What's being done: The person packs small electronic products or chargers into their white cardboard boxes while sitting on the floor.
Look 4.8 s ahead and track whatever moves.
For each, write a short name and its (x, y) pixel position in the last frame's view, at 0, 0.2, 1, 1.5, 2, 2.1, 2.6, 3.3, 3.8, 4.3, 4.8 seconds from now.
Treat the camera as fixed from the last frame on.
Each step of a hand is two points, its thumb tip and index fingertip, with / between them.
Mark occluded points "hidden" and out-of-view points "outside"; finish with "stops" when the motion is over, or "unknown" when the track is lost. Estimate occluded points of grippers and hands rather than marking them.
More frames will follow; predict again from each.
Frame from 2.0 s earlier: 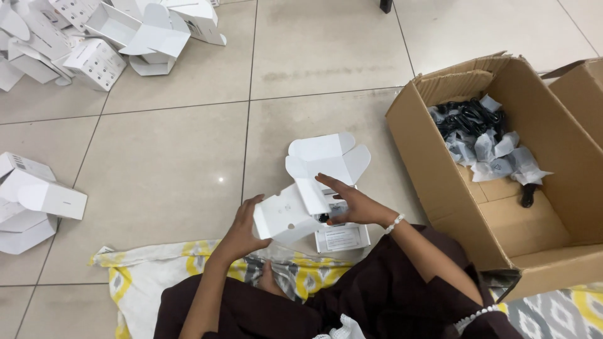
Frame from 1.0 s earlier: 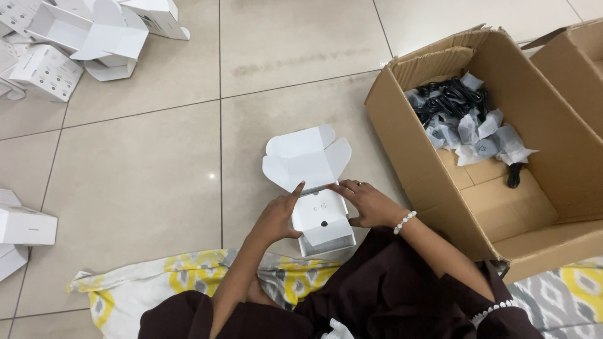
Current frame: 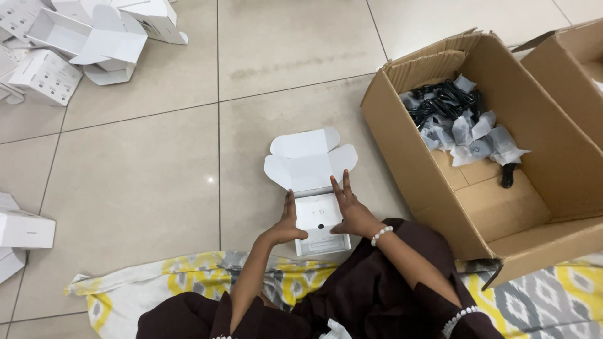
left hand: (306, 235)/(288, 191) (314, 233)/(294, 185) (299, 198)/(258, 192) (285, 176)/(283, 174) (304, 214)/(299, 204) (302, 212)/(298, 202) (306, 215)/(304, 207) (299, 247)/(254, 209) (314, 258)/(299, 217) (285, 223)/(280, 201) (289, 217)/(280, 200)
right hand: (333, 238)/(332, 177) (332, 230)/(335, 176) (328, 193)/(365, 165) (341, 163)/(338, 160) (340, 215)/(340, 204) (340, 213)/(339, 203) (344, 213)/(341, 202) (356, 244)/(388, 200) (349, 248)/(338, 209) (331, 219)/(336, 193) (334, 212)/(331, 185)

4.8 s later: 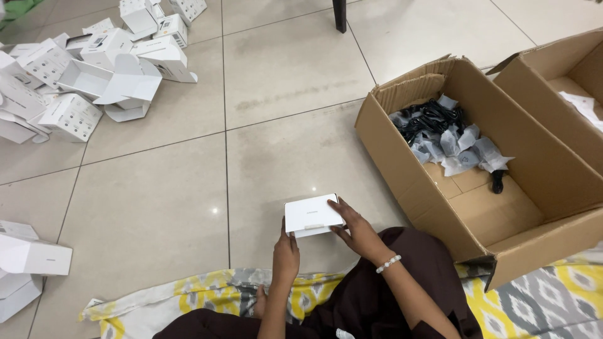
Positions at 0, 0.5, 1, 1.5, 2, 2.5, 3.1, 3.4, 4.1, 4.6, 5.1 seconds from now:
white product box with QR code picture: (314, 216) (321, 227) (368, 218) outside (582, 316) outside hidden hidden hidden hidden hidden
white product box with QR code picture: hidden hidden hidden hidden hidden hidden hidden hidden (253, 183) (320, 190) (299, 230)
left hand: (293, 234)/(283, 218) (313, 246)/(290, 222) (359, 255)/(324, 213) outside/(538, 314) (555, 333)/(550, 317) (480, 279)/(485, 265) (267, 232)/(268, 226) (277, 231)/(279, 224) (262, 229)/(260, 221) (276, 233)/(274, 225) (277, 240)/(275, 230)
right hand: (335, 226)/(331, 201) (331, 239)/(334, 210) (386, 239)/(398, 203) outside (588, 309)/(592, 291) (514, 268)/(520, 261) (348, 214)/(347, 209) (336, 230)/(333, 224) (316, 199)/(322, 181) (320, 205)/(323, 178) (319, 227)/(322, 223)

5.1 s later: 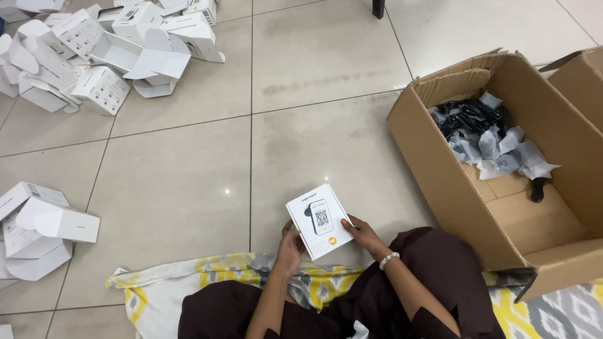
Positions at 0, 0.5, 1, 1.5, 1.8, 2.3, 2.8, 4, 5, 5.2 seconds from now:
white product box with QR code picture: (319, 221) (335, 212) (344, 234) (329, 219) (347, 230) (334, 204) stops
white cardboard insert: hidden hidden hidden hidden (344, 244) (342, 231) (315, 209) (284, 235) stops
coiled black cable: hidden hidden hidden hidden hidden hidden hidden (450, 123) (333, 210) (333, 214)
left hand: (298, 230)/(295, 220) (295, 223)/(280, 217) (323, 243)/(313, 219) (305, 221)/(299, 217) (316, 234)/(315, 231) (336, 231)/(319, 206) (329, 240)/(298, 189) (456, 194)/(462, 175) (326, 215)/(328, 211) (320, 211)/(322, 213)
right hand: (342, 221)/(344, 217) (363, 208)/(370, 192) (349, 188)/(357, 165) (350, 237)/(357, 241) (388, 216)/(411, 199) (359, 211)/(362, 191) (371, 214)/(372, 204) (457, 140)/(445, 122) (344, 208)/(343, 208) (340, 213)/(337, 211)

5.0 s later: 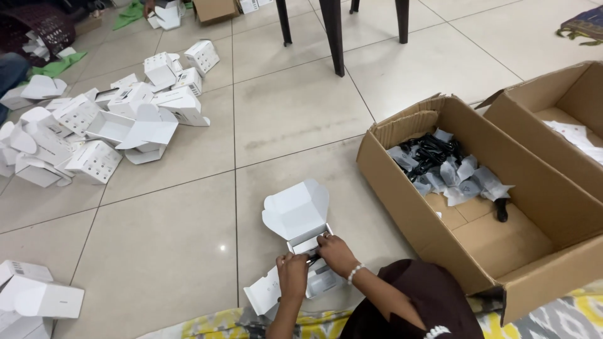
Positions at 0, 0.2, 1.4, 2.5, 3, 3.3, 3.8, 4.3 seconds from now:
charger in translucent wrapper: hidden hidden (416, 177) (326, 281) (319, 267) (313, 259) stops
left hand: (307, 263)/(309, 258) (302, 258)/(304, 261) (395, 214)/(393, 198) (323, 278)/(319, 267) (303, 272)/(304, 273) (303, 271)/(304, 273) (303, 272)/(304, 274) (304, 268)/(301, 260)
right hand: (324, 253)/(323, 254) (320, 259)/(318, 258) (424, 181)/(432, 170) (330, 299)/(327, 262) (326, 276)/(317, 254) (324, 266)/(313, 252) (323, 260)/(315, 255) (322, 258)/(315, 249)

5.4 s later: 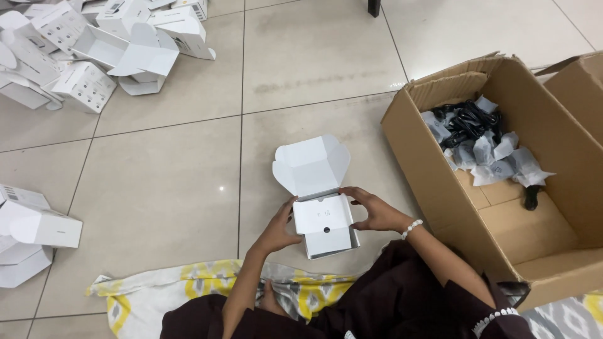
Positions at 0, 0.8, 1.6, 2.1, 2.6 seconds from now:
left hand: (302, 239)/(297, 194) (306, 241)/(299, 196) (304, 237)/(299, 197) (312, 240)/(296, 186) (297, 191)/(257, 201)
right hand: (352, 229)/(338, 189) (353, 229)/(341, 193) (348, 228)/(335, 190) (340, 232)/(330, 180) (334, 182)/(366, 168)

